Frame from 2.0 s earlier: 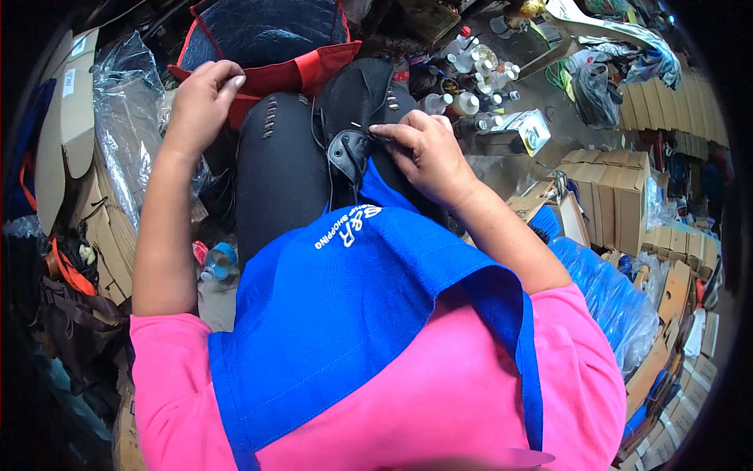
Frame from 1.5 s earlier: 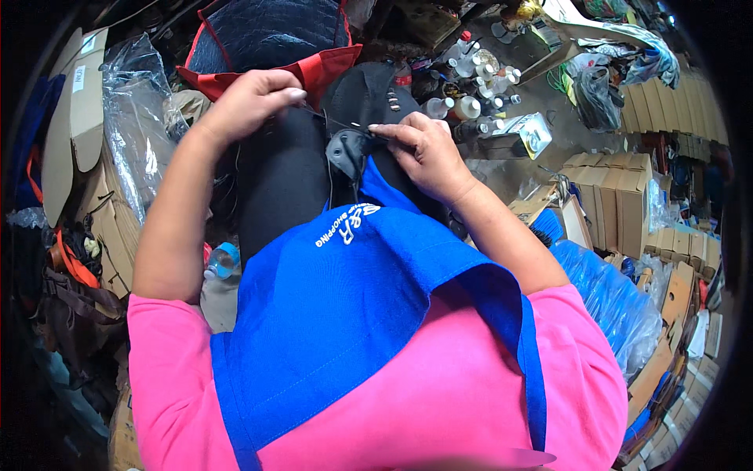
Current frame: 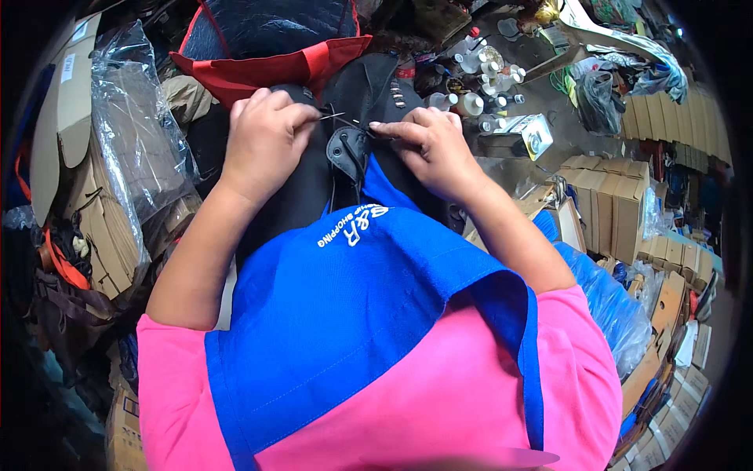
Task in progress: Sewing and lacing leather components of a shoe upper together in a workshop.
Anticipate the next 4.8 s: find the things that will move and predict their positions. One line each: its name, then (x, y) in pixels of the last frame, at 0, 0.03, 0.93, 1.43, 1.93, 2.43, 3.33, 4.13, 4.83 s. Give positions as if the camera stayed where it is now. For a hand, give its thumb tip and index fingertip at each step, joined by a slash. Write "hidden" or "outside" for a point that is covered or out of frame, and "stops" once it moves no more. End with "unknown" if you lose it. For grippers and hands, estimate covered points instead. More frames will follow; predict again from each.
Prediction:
black leather shoe upper: (354, 127) (354, 127) (355, 126) (352, 124) (355, 123) (354, 124) (352, 124) (355, 122) (321, 128)
black thread with needles: (333, 115) (339, 116) (350, 123) (354, 121) (357, 121) (357, 123) (363, 122) (399, 110) (374, 117)
left hand: (308, 129)/(317, 119) (315, 126)/(323, 116) (309, 127)/(333, 116) (329, 122)/(341, 115) (331, 125)/(343, 117) (318, 130)/(337, 120) (334, 127)/(329, 119) (334, 121)/(338, 118) (203, 134)/(199, 137)
right hand: (400, 149)/(376, 131) (402, 147)/(377, 131) (400, 127)/(377, 120) (395, 131)/(373, 122) (394, 129)/(373, 120) (393, 137)/(375, 119) (381, 126)/(387, 122) (433, 97)/(440, 88) (479, 127)/(464, 114)

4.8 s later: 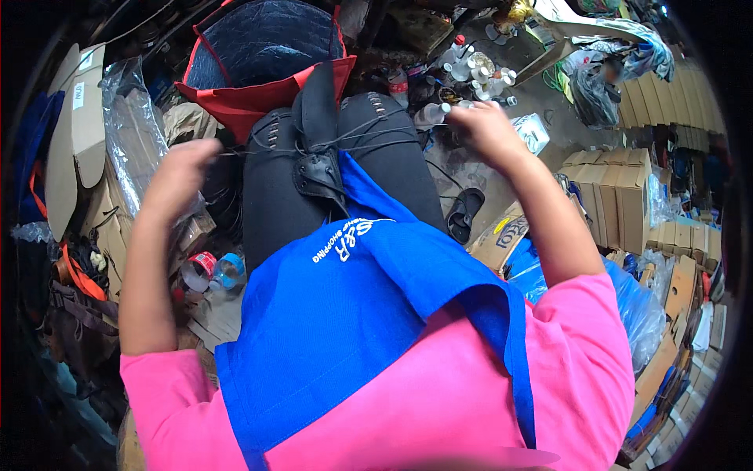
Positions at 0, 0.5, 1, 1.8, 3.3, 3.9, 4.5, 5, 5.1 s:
black leather shoe upper: (318, 146) (330, 147) (347, 140) (347, 140) (347, 143) (349, 144) (340, 142) stops
black thread with needles: (365, 132) (378, 138) (366, 139) (363, 138) (359, 140) (361, 139) (351, 141) (372, 129) (374, 135)
left hand: (210, 157)/(207, 160) (278, 191)/(268, 183) (59, 145)/(60, 123) (198, 136)/(198, 134) (347, 139)/(360, 132) (342, 142)/(363, 136) (325, 124)/(334, 85) (241, 118)/(229, 153) (213, 82)/(219, 119)
right hand: (467, 131)/(452, 121) (508, 98)/(480, 118) (573, 176)/(575, 162) (408, 131)/(402, 133) (380, 149)/(376, 142) (384, 148)/(374, 141) (363, 138)/(364, 132) (462, 85)/(436, 86) (456, 90)/(439, 98)

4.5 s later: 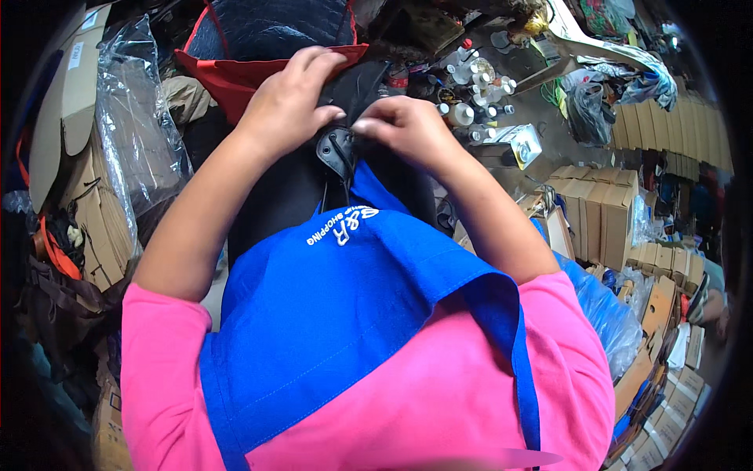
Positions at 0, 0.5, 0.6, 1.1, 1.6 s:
black leather shoe upper: (341, 130) (345, 129) (345, 129) (345, 129) (358, 121)
black thread with needles: (352, 130) (375, 120) (377, 126) (382, 131) (331, 117)
left hand: (328, 110)/(343, 70) (240, 93)/(223, 129) (217, 52)/(219, 91) (209, 76)/(217, 94) (351, 184)/(345, 127)
right hand: (366, 129)/(366, 123) (469, 88)/(444, 85) (463, 92)/(446, 97) (449, 155)/(450, 140) (380, 98)/(403, 69)

